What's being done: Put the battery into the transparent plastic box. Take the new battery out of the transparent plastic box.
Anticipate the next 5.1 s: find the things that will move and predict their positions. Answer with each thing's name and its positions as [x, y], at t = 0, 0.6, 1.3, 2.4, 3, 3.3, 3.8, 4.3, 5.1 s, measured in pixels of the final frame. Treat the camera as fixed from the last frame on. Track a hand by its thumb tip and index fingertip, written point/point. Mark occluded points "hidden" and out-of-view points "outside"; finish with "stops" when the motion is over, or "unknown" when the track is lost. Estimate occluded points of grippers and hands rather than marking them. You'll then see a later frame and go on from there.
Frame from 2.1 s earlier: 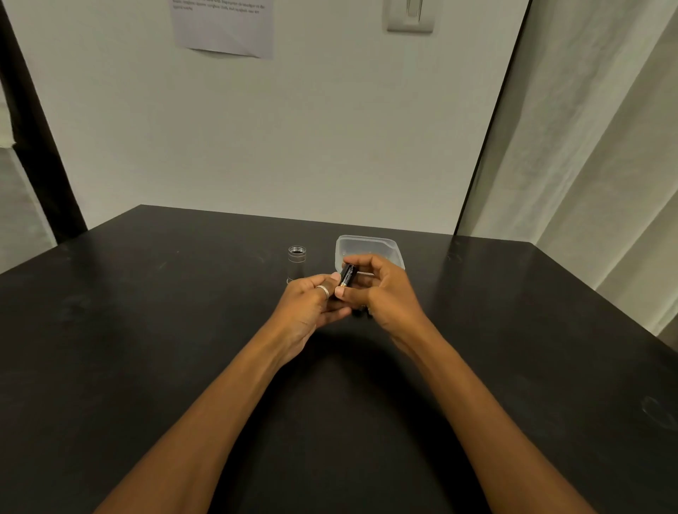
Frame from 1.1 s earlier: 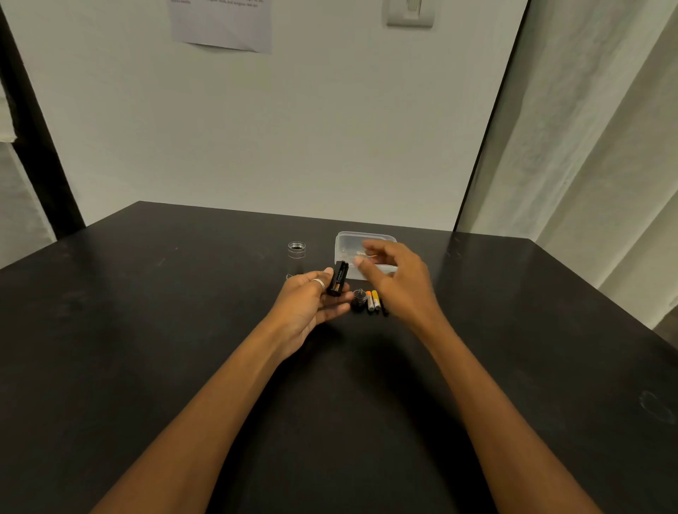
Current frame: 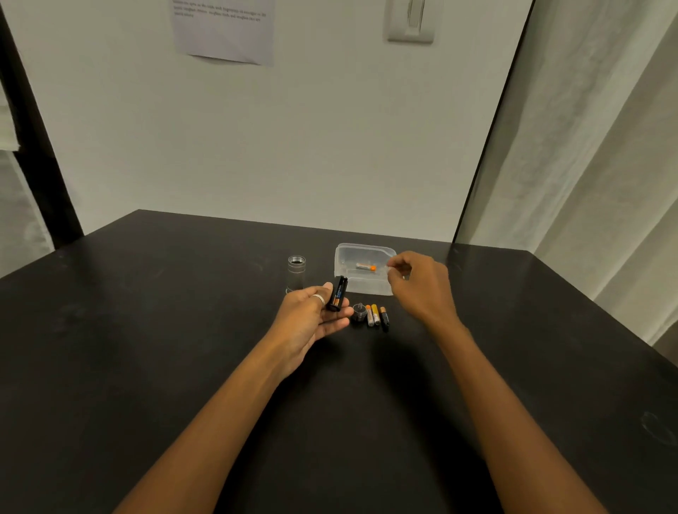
black battery holder: [337, 294] [340, 292] [337, 293] [334, 294] [330, 294] [342, 294] [352, 283] [355, 282] [378, 263]
orange and silver battery: [367, 267] hidden hidden [341, 286] [334, 289] [347, 292] hidden hidden hidden
grey metal flashlight: [297, 274] [297, 274] [297, 274] [297, 274] [297, 274] [297, 274] [297, 274] [296, 277] [327, 278]
left hand: [330, 286]/[344, 294] [330, 285]/[342, 289] [329, 287]/[344, 294] [330, 285]/[345, 294] [328, 283]/[344, 287] [338, 285]/[349, 287] [333, 280]/[318, 271] [315, 285]/[285, 264] [321, 293]/[323, 263]
right hand: [393, 268]/[387, 263] [372, 263]/[369, 264] [367, 276]/[360, 261] [341, 289]/[343, 276] [341, 284]/[337, 273] [346, 286]/[345, 277] [357, 286]/[357, 263] [350, 287]/[360, 279] [387, 259]/[377, 258]

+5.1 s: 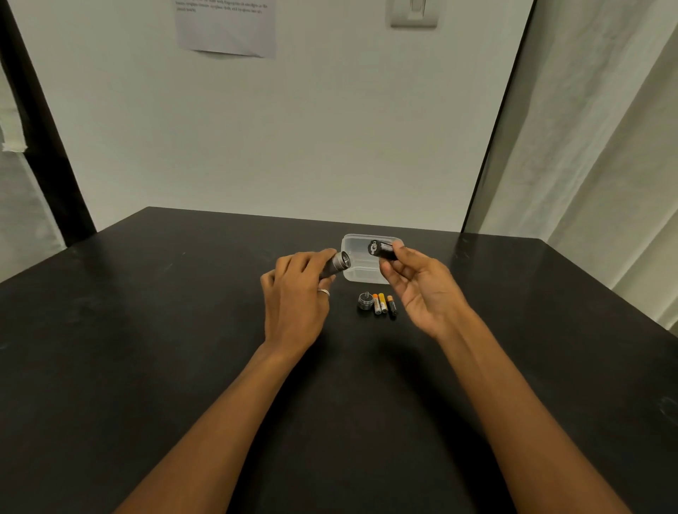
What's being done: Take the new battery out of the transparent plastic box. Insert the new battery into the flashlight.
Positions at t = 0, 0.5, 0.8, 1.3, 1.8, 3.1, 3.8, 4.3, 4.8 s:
black battery holder: [383, 250] [369, 258] [360, 265] hidden hidden hidden hidden hidden hidden
grey metal flashlight: [333, 266] [340, 270] [342, 273] [335, 269] [333, 268] [338, 278] stops
flashlight tail cap: [366, 302] [366, 302] [366, 302] [366, 302] [361, 297] [358, 273] stops
left hand: [327, 282]/[328, 252] [336, 285]/[338, 252] [337, 288]/[339, 256] [335, 281]/[329, 253] [333, 280]/[327, 252] [332, 290]/[338, 262] stops
right hand: [393, 245]/[383, 246] [384, 250]/[378, 251] [366, 259]/[369, 254] [379, 269]/[378, 267] [354, 299]/[360, 291] [358, 279]/[358, 260] [358, 269]/[357, 268] [361, 258]/[362, 277] [359, 281]/[356, 267]

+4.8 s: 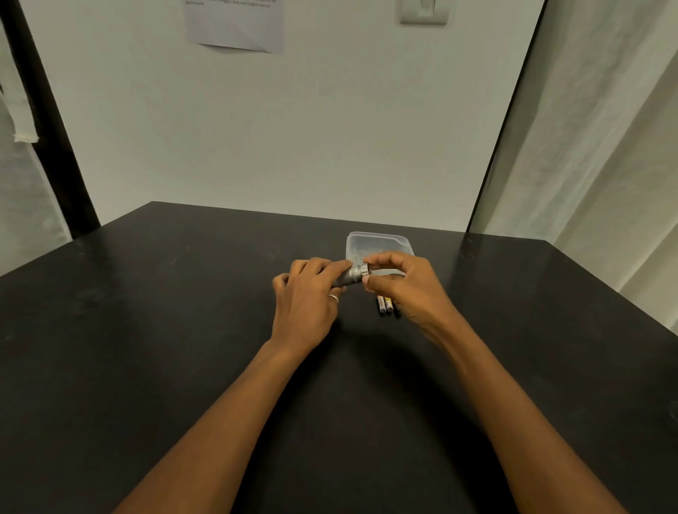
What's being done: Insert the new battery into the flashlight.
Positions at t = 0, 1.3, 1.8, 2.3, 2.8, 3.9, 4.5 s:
right hand: [364, 278]/[362, 264] [371, 261]/[369, 276] [372, 255]/[370, 267] [372, 260]/[370, 277] [372, 258]/[371, 267] [369, 271]/[369, 272] [369, 279]/[368, 263]

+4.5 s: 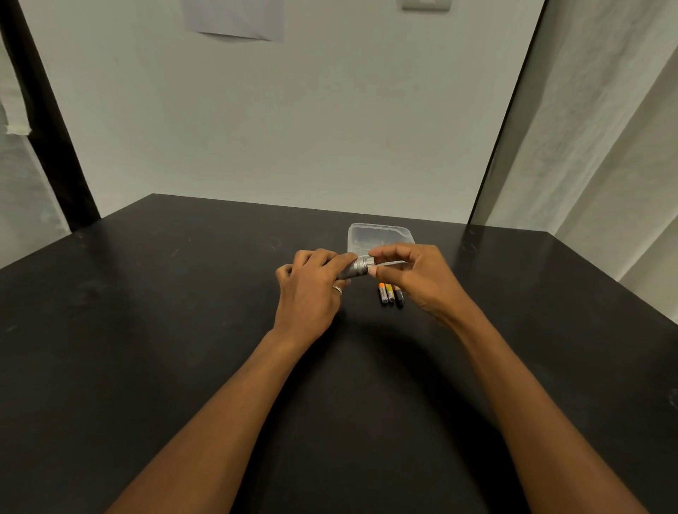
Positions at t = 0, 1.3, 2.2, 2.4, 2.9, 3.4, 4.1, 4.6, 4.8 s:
right hand: [371, 270]/[370, 254] [386, 239]/[383, 282] [373, 274]/[369, 253] [374, 275]/[371, 254] [373, 270]/[372, 253] [380, 274]/[378, 259] [377, 265]/[377, 269] [384, 246]/[380, 271] [381, 276]/[379, 262]

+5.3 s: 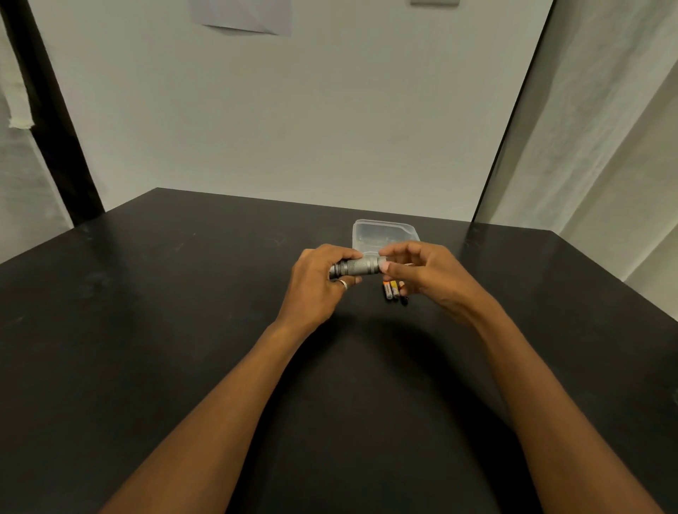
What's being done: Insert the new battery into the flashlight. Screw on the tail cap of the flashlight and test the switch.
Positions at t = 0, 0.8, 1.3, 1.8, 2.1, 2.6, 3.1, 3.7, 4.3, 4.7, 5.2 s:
grey metal flashlight: [356, 267] [356, 266] [356, 266] [356, 269] [356, 268] [357, 269] [358, 270] [359, 266] [323, 262] [325, 266] [322, 269]
flashlight tail cap: [381, 264] [382, 263] [382, 262] [381, 266] [380, 265] [381, 266] [380, 268] [382, 262] [322, 290] [320, 293] [319, 296]
left hand: [356, 279]/[357, 255] [356, 278]/[357, 254] [357, 279]/[358, 254] [359, 280]/[360, 256] [358, 280]/[359, 255] [358, 281]/[360, 255] [359, 281]/[360, 256] [362, 278]/[364, 249] [322, 241]/[335, 248] [325, 246]/[340, 252] [322, 251]/[339, 260]
right hand: [384, 262]/[381, 258] [385, 255]/[384, 257] [381, 260]/[381, 259] [379, 258]/[382, 272] [381, 258]/[381, 261] [380, 261]/[382, 265] [379, 259]/[385, 274] [368, 256]/[365, 267] [319, 297]/[312, 264] [323, 298]/[314, 286] [322, 304]/[312, 285]

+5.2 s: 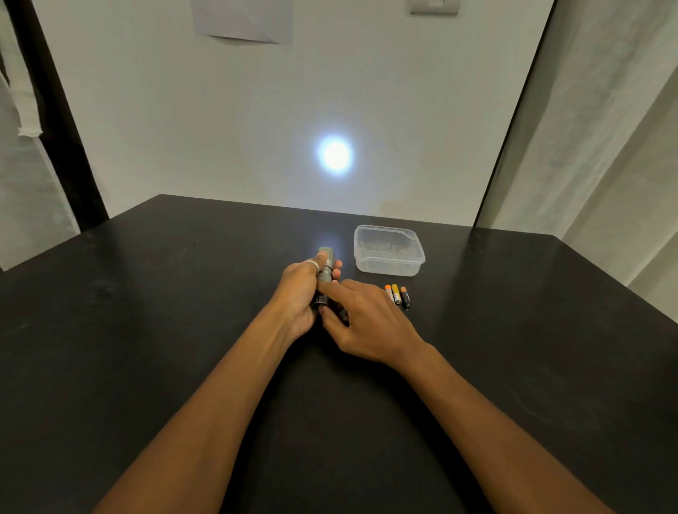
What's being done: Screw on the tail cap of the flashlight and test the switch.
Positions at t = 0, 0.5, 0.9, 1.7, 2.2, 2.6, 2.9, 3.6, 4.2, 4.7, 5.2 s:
right hand: [324, 309]/[314, 291] [322, 306]/[312, 290] [322, 303]/[316, 294] [323, 307]/[312, 293] [324, 306]/[316, 298] [321, 310]/[308, 285] [322, 312]/[310, 285] [326, 302]/[313, 277] [328, 300]/[317, 275] [327, 297]/[313, 271] [328, 299]/[316, 269]

